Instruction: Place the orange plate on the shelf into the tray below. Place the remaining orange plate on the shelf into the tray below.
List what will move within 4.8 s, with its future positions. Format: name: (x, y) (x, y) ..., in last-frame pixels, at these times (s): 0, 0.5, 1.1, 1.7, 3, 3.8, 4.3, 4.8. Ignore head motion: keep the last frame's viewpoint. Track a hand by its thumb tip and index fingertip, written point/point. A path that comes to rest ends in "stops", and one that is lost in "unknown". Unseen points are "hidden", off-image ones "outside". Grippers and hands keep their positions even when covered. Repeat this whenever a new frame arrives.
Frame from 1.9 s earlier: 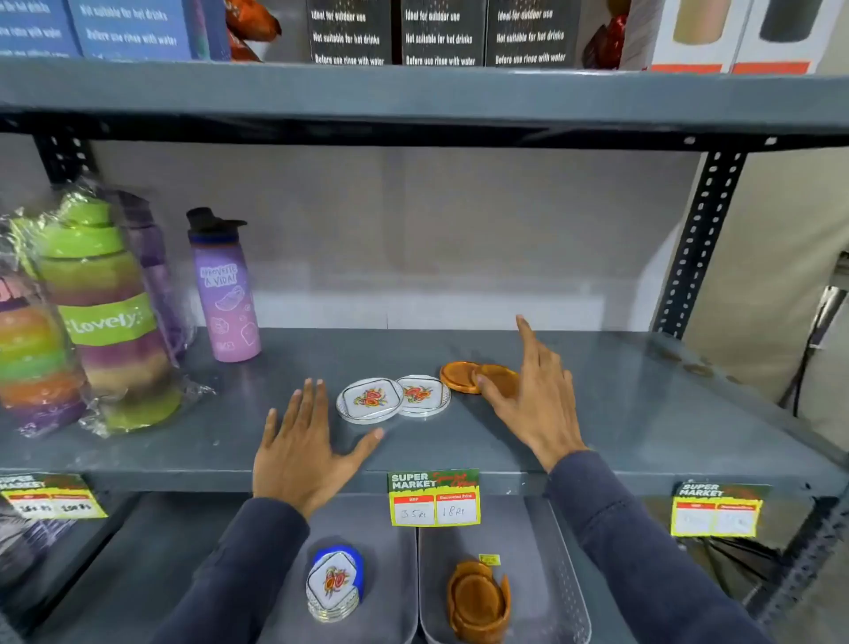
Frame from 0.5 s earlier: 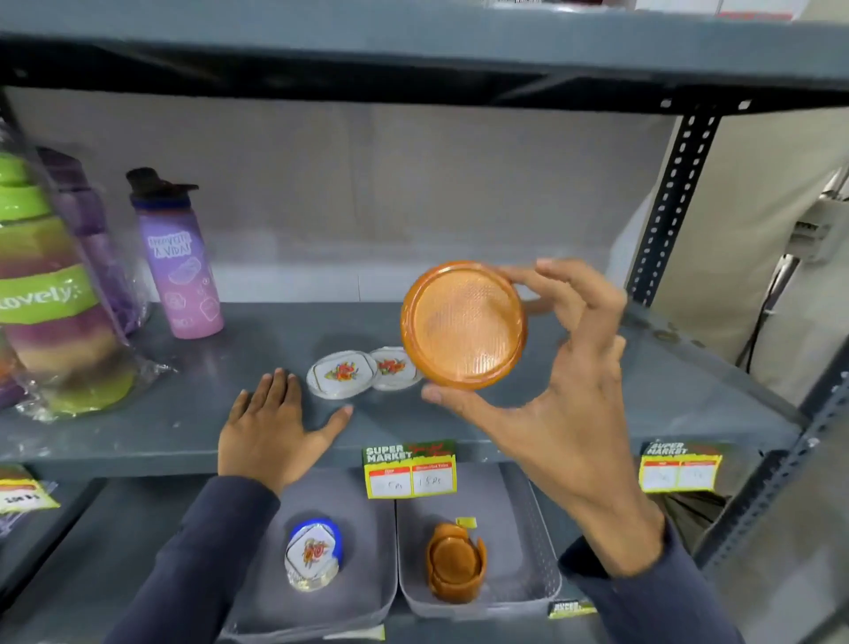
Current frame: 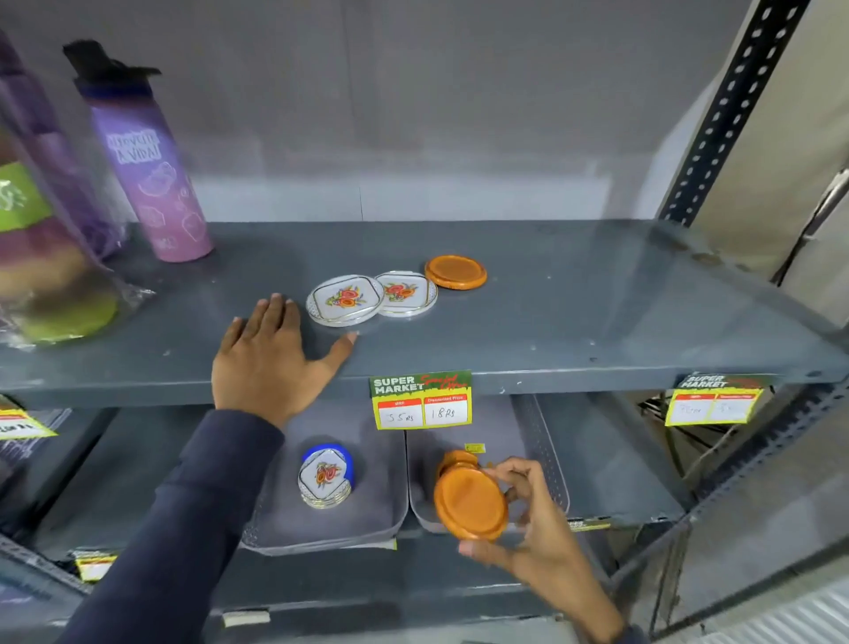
orange round plate: (471, 502) (461, 472) (464, 477) (464, 477) (464, 477) hidden hidden hidden
orange round plate: (456, 272) (456, 272) (456, 272) (456, 272) (526, 102) (473, 487) (459, 471) (458, 474)
right hand: (454, 555)/(492, 472) (444, 500)/(479, 455) (438, 493)/(455, 439) (444, 241)/(497, 182) (431, 220)/(669, 49) (445, 520)/(496, 463) (441, 496)/(478, 450) (441, 481)/(467, 433)

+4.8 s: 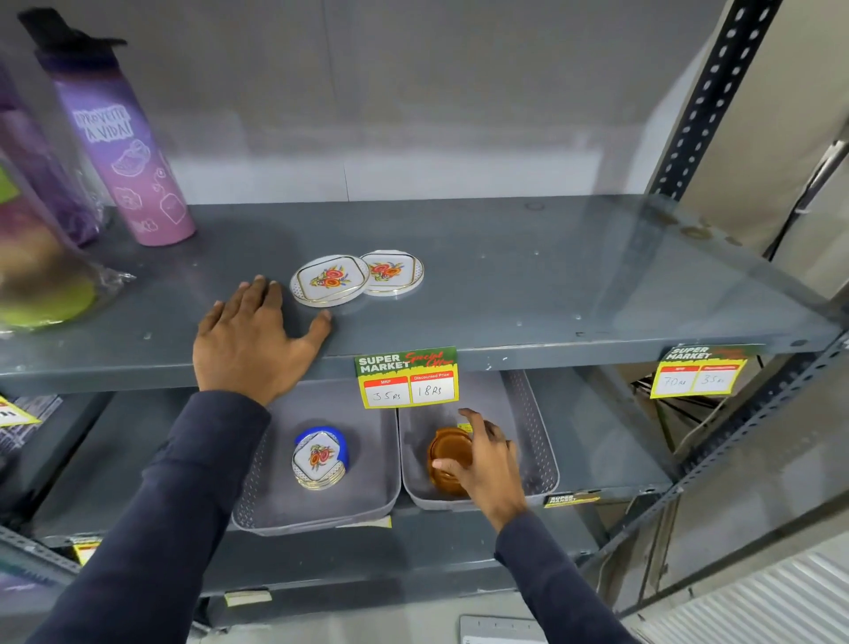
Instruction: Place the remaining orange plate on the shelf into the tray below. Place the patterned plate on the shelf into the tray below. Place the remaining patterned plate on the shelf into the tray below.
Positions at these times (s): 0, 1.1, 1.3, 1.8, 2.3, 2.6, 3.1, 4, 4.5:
white floral patterned plate: (330, 279) (328, 280) (328, 234) (390, 92) (316, 392) (306, 489) (303, 473) (298, 453) (298, 453)
left hand: (324, 316)/(273, 287) (320, 317)/(271, 284) (317, 315)/(272, 280) (317, 311)/(288, 271) (309, 315)/(283, 278) (317, 315)/(286, 277) stops
right hand: (432, 460)/(457, 413) (307, 311)/(341, 221) (300, 280)/(361, 180) (325, 214)/(481, 36) (287, 489)/(378, 342) (281, 539)/(314, 461) (281, 498)/(309, 466) (288, 470)/(312, 424) (346, 264)/(404, 184)

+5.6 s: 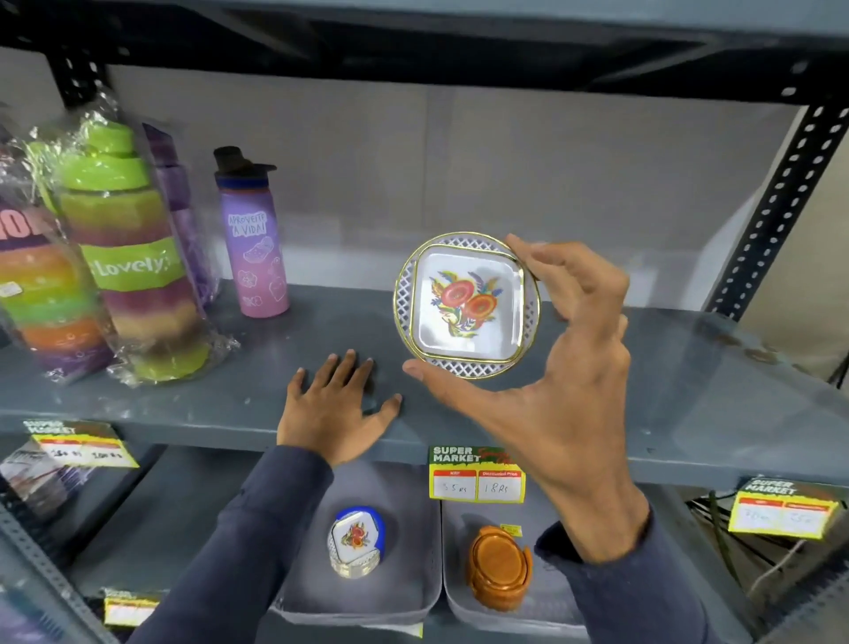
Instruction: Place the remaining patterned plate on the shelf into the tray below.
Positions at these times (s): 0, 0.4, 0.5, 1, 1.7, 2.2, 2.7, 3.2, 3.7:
white floral patterned plate: (466, 304) (371, 533) (351, 554) (327, 551) (344, 537) (343, 532) (346, 534) (365, 534) (365, 534)
right hand: (404, 381)/(522, 255) (335, 599)/(390, 503) (320, 607)/(363, 530) (303, 578)/(329, 539) (331, 571)/(347, 536) (334, 578)/(348, 512) (339, 586)/(339, 505) (467, 581)/(506, 532) (478, 580)/(516, 529)

